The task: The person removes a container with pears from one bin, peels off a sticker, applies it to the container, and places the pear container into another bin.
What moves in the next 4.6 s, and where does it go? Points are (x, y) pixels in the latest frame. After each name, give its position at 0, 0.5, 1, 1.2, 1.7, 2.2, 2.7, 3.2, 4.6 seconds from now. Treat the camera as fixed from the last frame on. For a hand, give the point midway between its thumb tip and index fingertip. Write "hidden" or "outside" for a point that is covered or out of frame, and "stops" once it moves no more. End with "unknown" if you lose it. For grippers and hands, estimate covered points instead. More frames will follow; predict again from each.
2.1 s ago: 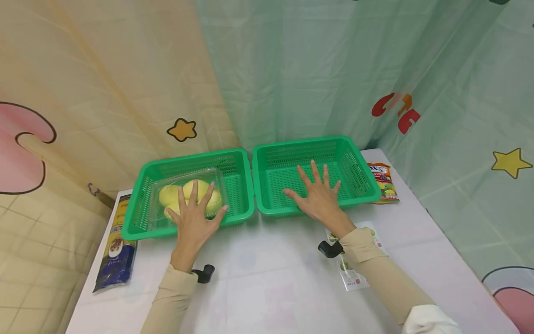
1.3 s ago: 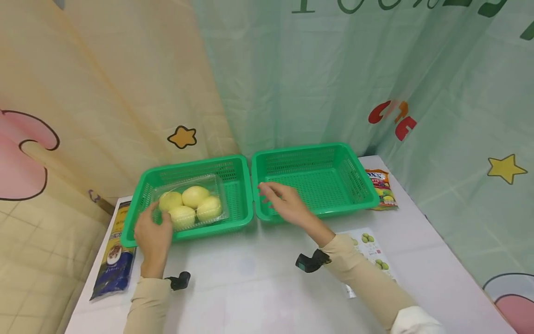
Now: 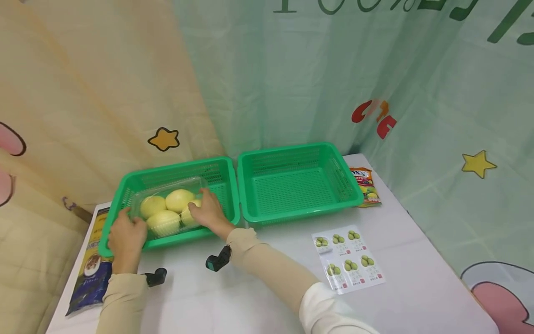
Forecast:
right hand: (192, 195) (201, 193) (202, 194) (202, 194) (203, 194) (202, 196) (202, 197) (200, 205) (200, 205)

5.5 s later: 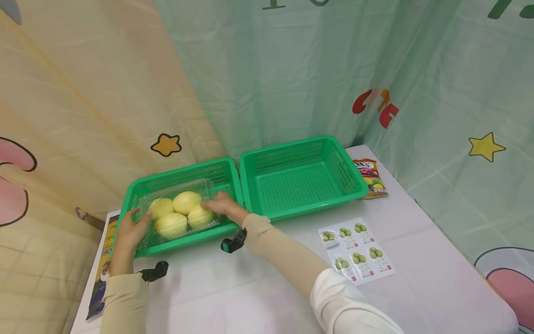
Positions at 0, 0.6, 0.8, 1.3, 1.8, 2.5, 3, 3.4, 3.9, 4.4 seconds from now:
right hand: (205, 203) (206, 205) (206, 204) (204, 205) (206, 203) (207, 200) (216, 198) (220, 201) (219, 199) (217, 191)

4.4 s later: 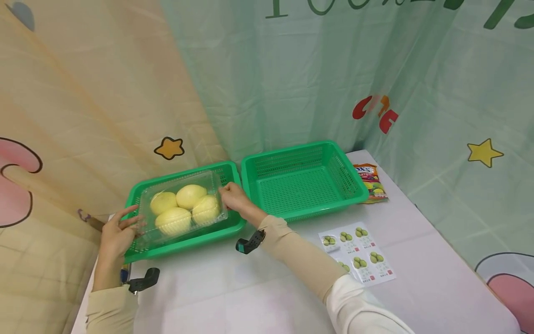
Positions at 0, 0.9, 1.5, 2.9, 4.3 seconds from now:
clear plastic container of pears: (182, 206) (183, 205) (183, 204) (190, 204) (202, 211)
left hand: (133, 218) (135, 214) (133, 214) (139, 212) (151, 214)
right hand: (218, 193) (218, 187) (219, 186) (226, 179) (237, 182)

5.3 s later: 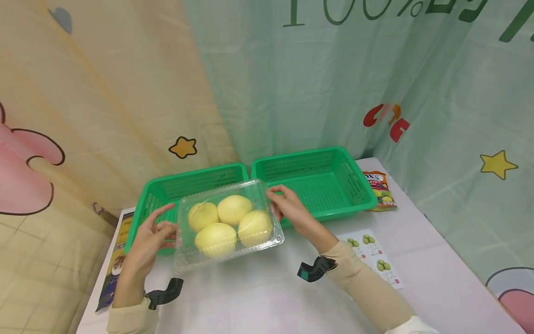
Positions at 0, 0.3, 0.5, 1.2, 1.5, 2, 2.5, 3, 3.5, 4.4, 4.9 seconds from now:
clear plastic container of pears: (227, 223) (229, 224) (231, 225) (232, 226) (234, 225) (235, 228) (239, 231) (243, 233) (243, 235) (245, 240) (246, 243)
left hand: (173, 215) (175, 217) (179, 217) (179, 216) (181, 217) (183, 218) (186, 219) (190, 220) (190, 221) (193, 225) (194, 226)
right hand: (264, 193) (266, 193) (269, 195) (271, 196) (272, 198) (273, 200) (277, 203) (280, 205) (281, 207) (284, 212) (285, 215)

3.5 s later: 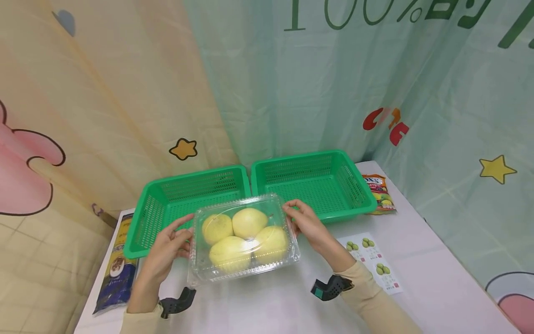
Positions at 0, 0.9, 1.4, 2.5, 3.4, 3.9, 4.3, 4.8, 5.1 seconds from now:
clear plastic container of pears: (243, 238) (245, 242) (246, 245) (246, 252) (249, 256) (253, 261) (254, 264) stops
left hand: (190, 223) (193, 226) (194, 228) (195, 234) (197, 237) (201, 243) (204, 248) (205, 251) (205, 254)
right hand: (281, 209) (284, 215) (285, 217) (287, 224) (289, 229) (292, 233) (293, 237) (292, 239) (293, 242)

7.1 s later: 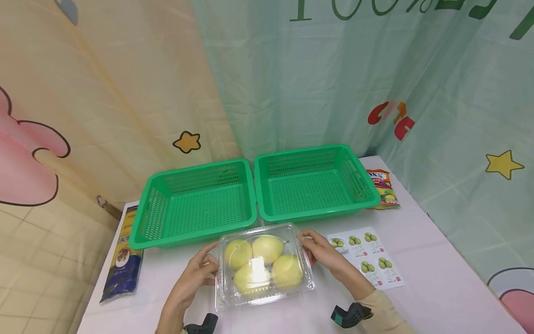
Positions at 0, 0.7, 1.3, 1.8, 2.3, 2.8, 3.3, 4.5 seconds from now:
right hand: (297, 239) (297, 234) (296, 234) (316, 233) (339, 245) (340, 251) (340, 250) (340, 244)

